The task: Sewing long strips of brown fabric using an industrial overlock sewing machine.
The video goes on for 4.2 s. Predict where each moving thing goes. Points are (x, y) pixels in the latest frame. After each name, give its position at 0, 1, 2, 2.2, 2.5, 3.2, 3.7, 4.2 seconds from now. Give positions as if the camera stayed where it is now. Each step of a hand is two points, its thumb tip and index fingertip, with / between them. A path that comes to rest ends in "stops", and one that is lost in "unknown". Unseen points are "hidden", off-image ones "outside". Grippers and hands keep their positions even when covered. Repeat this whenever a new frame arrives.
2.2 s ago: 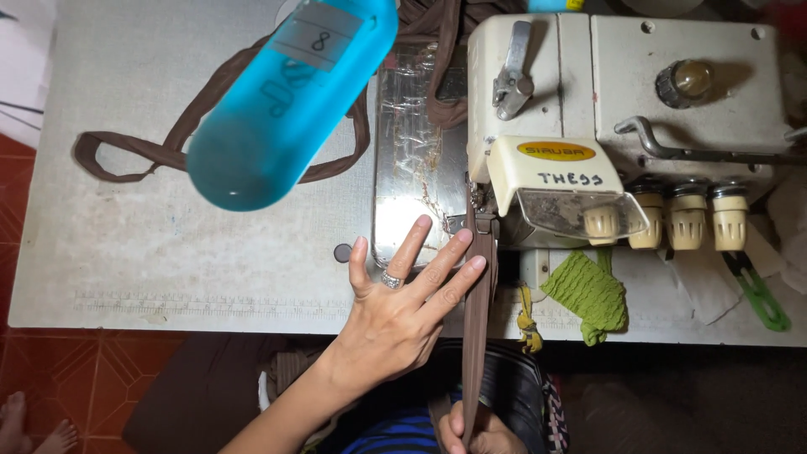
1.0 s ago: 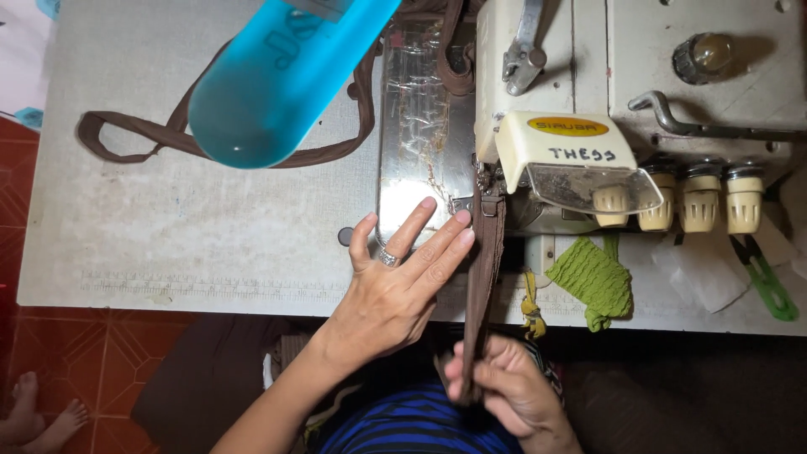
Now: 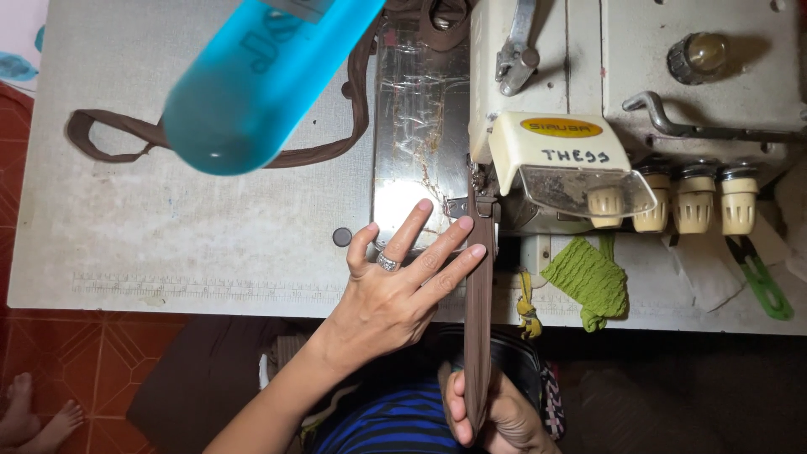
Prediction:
long brown fabric strip: (478, 296) (474, 280) (488, 218) (488, 199) (433, 89) stops
left hand: (431, 276)/(481, 246) (439, 281)/(480, 247) (461, 271)/(486, 234) (488, 273)/(507, 215) (464, 307)/(505, 284) (352, 330)/(324, 341) (339, 333)/(327, 347) (440, 422)/(421, 433)
right hand: (465, 407)/(458, 387) (463, 347)/(452, 334) (478, 265)/(462, 286) (486, 285)/(467, 306) (481, 312)/(469, 316) (448, 366)/(436, 361) (418, 380)/(407, 374) (423, 349)/(388, 326)

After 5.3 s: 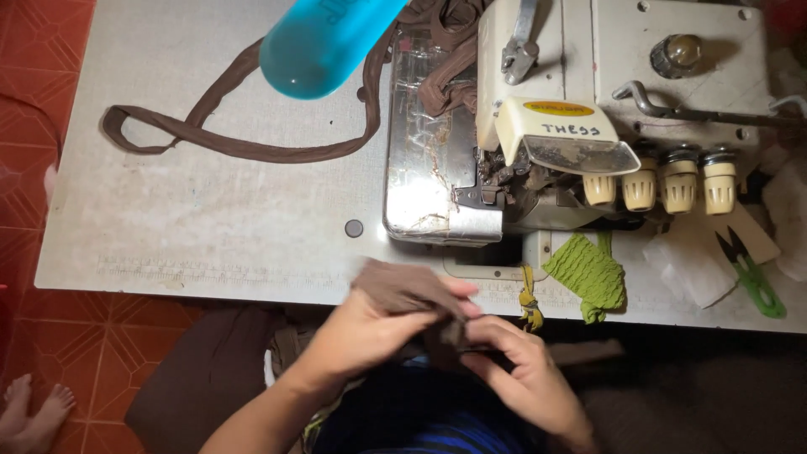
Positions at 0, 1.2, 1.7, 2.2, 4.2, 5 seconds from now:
long brown fabric strip: (422, 300) (490, 265) (507, 285) (505, 296) (479, 307) (477, 282)
left hand: (449, 310)/(473, 291) (459, 177)/(463, 150) (424, 248)/(441, 219) (427, 200)/(443, 205) (484, 259)/(490, 206) (460, 268)/(483, 215)
right hand: (462, 357)/(455, 342) (514, 336)/(527, 283) (579, 359)/(574, 337) (572, 372)/(560, 346) (467, 394)/(457, 399) unknown

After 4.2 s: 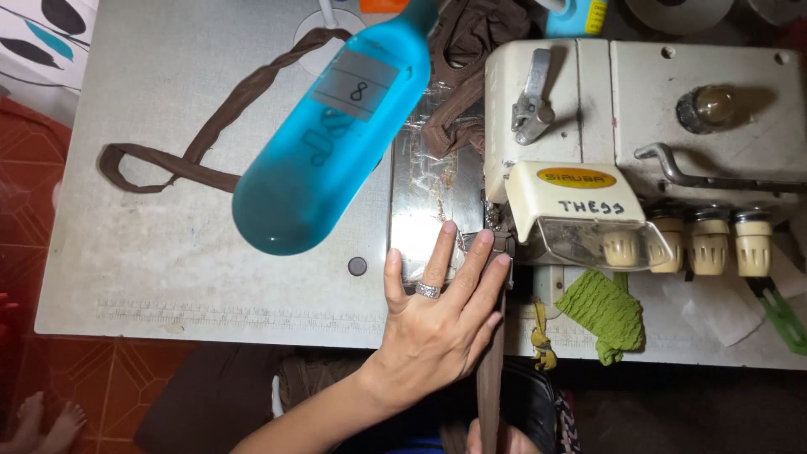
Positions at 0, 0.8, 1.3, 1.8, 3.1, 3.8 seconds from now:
long brown fabric strip: (490, 353) (489, 341) (486, 344) (487, 340) (490, 305) (500, 231)
left hand: (497, 313)/(503, 258) (471, 323)/(495, 268) (468, 326)/(496, 274) (464, 328)/(489, 270) (466, 331)/(496, 283) (485, 305)/(515, 247)

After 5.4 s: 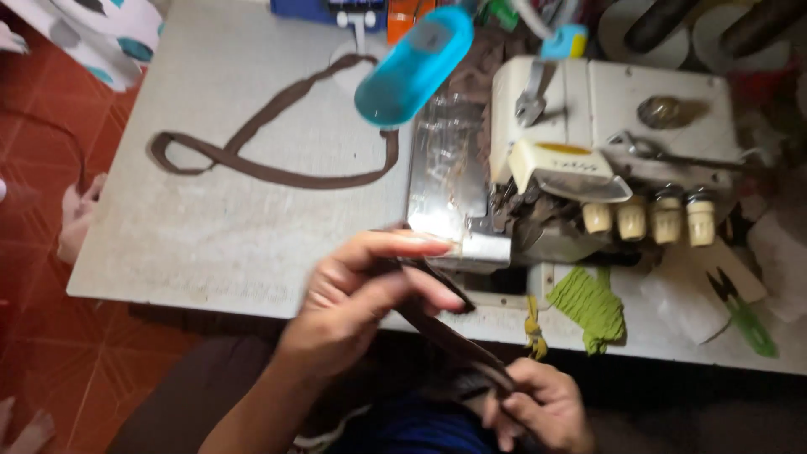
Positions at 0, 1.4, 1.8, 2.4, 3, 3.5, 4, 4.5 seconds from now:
long brown fabric strip: (448, 338) hidden (483, 331) (493, 305) (495, 310) (481, 327) (461, 323) (455, 325)
left hand: (412, 275)/(439, 251) (500, 388)/(482, 386) (488, 291)/(495, 280) (461, 230)/(452, 240) (443, 254)/(436, 252) (467, 247)/(431, 228) (461, 228)/(428, 225) (450, 222)/(452, 236)

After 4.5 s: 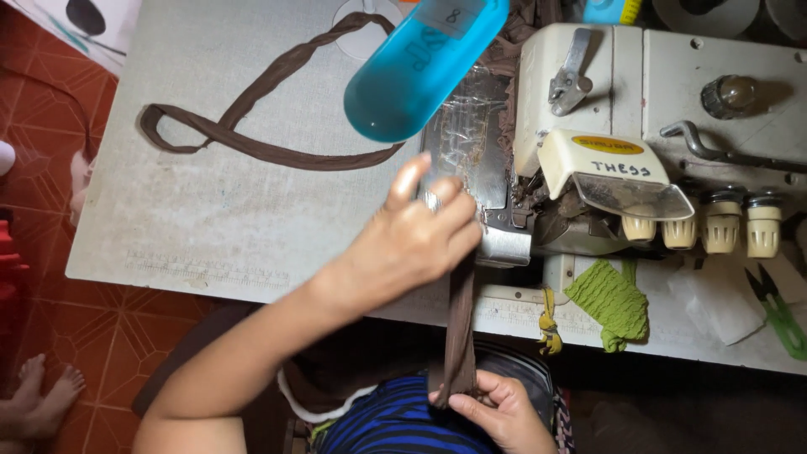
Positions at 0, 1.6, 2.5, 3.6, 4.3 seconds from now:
long brown fabric strip: (460, 322) (497, 319) (491, 321) (494, 315) (502, 297)
left hand: (459, 216)/(461, 231) (478, 279)/(508, 234) (464, 298)/(516, 253) (457, 299)/(510, 247) (465, 296)/(514, 250)
right hand: (451, 400)/(440, 392) (478, 426)/(461, 421) (469, 446)/(460, 427) (488, 397)/(474, 395) (488, 352)/(482, 347)

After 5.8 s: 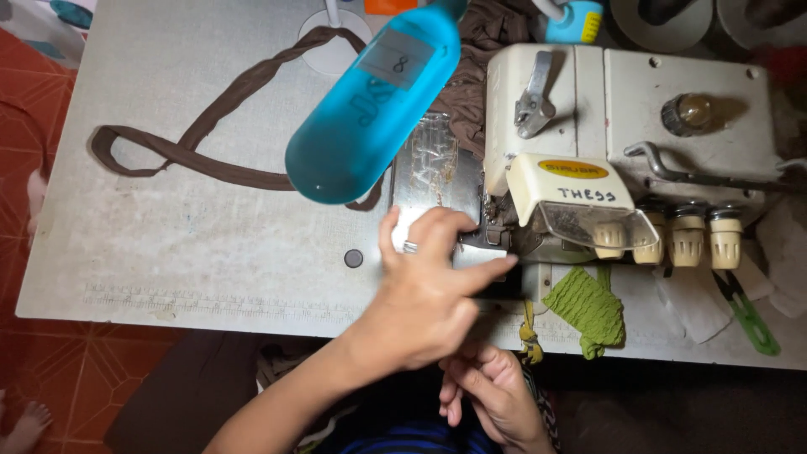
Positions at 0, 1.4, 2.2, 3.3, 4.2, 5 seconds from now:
long brown fabric strip: hidden hidden (428, 362) (476, 302) (509, 317) (510, 316)
left hand: (459, 293)/(494, 260) (345, 374)/(331, 367) (412, 381)/(428, 327) (451, 227)/(475, 219) (414, 270)/(413, 268) (410, 231)/(409, 226)
right hand: (452, 367)/(443, 370) (432, 402)/(423, 402) (427, 415)/(410, 423) (487, 383)/(483, 367) (613, 406)/(603, 382) (606, 404)/(593, 387)

